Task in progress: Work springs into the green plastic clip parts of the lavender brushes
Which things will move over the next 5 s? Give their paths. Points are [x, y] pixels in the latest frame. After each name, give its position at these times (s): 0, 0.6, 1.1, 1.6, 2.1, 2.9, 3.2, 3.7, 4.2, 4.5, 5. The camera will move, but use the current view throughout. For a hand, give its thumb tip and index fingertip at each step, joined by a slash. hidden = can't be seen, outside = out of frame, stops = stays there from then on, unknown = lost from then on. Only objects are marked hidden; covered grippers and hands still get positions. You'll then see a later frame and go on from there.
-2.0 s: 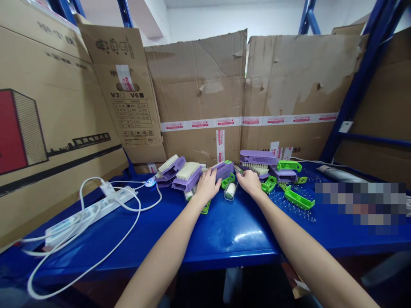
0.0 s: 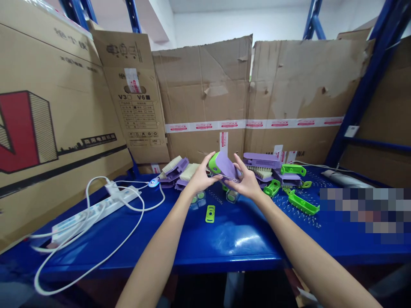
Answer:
lavender brush with white bristles: [225, 165] [227, 172] [227, 172] [231, 175] [233, 173] [235, 163] [236, 161] [238, 157] [229, 161] [232, 157] [229, 166]
green plastic clip with spring: [214, 163] [213, 175] [214, 175] [223, 178] [223, 177] [204, 166] [198, 163] [205, 167] stops
left hand: [223, 177]/[217, 152] [216, 182]/[219, 165] [219, 183]/[220, 166] [225, 187]/[227, 171] [226, 184]/[226, 169] [215, 166]/[207, 161] [209, 162]/[201, 159] [216, 167]/[207, 162] stops
right hand: [227, 181]/[235, 154] [240, 181]/[227, 159] [240, 182]/[227, 159] [240, 182]/[227, 160] [239, 180]/[230, 155] [236, 173]/[247, 151] [234, 172]/[248, 151] [231, 166]/[250, 151] [229, 162]/[241, 152] [229, 166]/[245, 150] [227, 174]/[235, 162]

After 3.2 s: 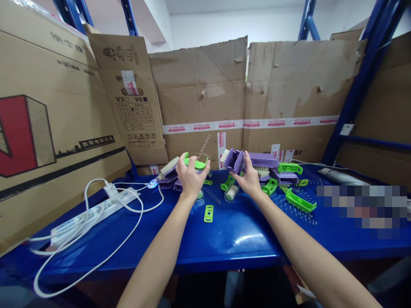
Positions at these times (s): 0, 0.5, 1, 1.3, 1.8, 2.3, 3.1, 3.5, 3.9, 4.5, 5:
lavender brush with white bristles: [233, 161] [235, 157] [227, 162] [230, 157] [227, 166] [228, 169] [223, 172] stops
green plastic clip with spring: [196, 163] [204, 167] [206, 168] [206, 168] [206, 168] [208, 170] [218, 173] [213, 173] stops
thin metal tool: hidden hidden hidden hidden hidden hidden [242, 159] [254, 158] [234, 161] [226, 167] [225, 169]
left hand: [207, 163]/[199, 160] [214, 167]/[206, 163] [216, 169]/[207, 164] [216, 168]/[207, 163] [215, 168]/[208, 164] [217, 171]/[210, 166] [224, 174]/[216, 166] [212, 161]/[212, 168] unknown
right hand: [232, 171]/[246, 150] [230, 166]/[247, 151] [227, 162]/[239, 152] [227, 166]/[243, 149] [226, 173]/[233, 161] [225, 170]/[233, 171] [234, 163]/[237, 166] [242, 161]/[244, 161] [226, 167]/[229, 168] [223, 175]/[224, 170] [225, 171]/[222, 175]

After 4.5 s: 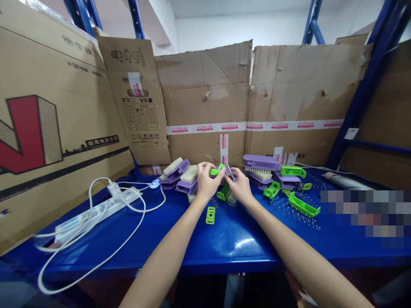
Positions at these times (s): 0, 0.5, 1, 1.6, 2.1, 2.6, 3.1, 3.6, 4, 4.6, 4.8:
green plastic clip with spring: [215, 172] [214, 173] [208, 168] [213, 170] [211, 171] [211, 170] [205, 169] stops
thin metal tool: [229, 169] [228, 171] [222, 174] [221, 179] [220, 178] [218, 180] [216, 178] stops
left hand: [223, 170]/[217, 170] [222, 173]/[216, 171] [211, 174]/[211, 159] [208, 178]/[219, 162] [208, 177]/[214, 160] [208, 177]/[214, 160] [209, 172]/[201, 156] [206, 173]/[204, 157] [209, 174]/[209, 158] [215, 171]/[201, 155] [214, 172]/[202, 156]
right hand: [225, 176]/[227, 171] [227, 172]/[224, 176] [226, 175]/[225, 178] [224, 178]/[225, 186] [224, 181]/[225, 185] [221, 181]/[222, 187] stops

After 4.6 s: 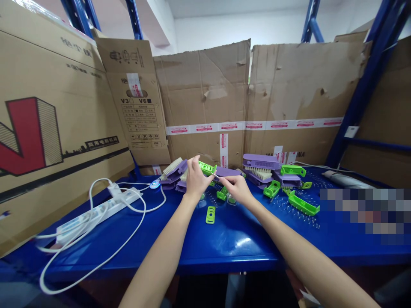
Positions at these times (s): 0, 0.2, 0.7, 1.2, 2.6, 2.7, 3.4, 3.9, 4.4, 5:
left hand: [215, 171]/[200, 155] [214, 172]/[202, 156] [212, 170]/[201, 159] [216, 177]/[211, 164] [218, 176]/[211, 168] [216, 176]/[210, 168] [217, 174]/[210, 168] [215, 171]/[208, 173] [213, 173]/[207, 168] [212, 173]/[207, 168]

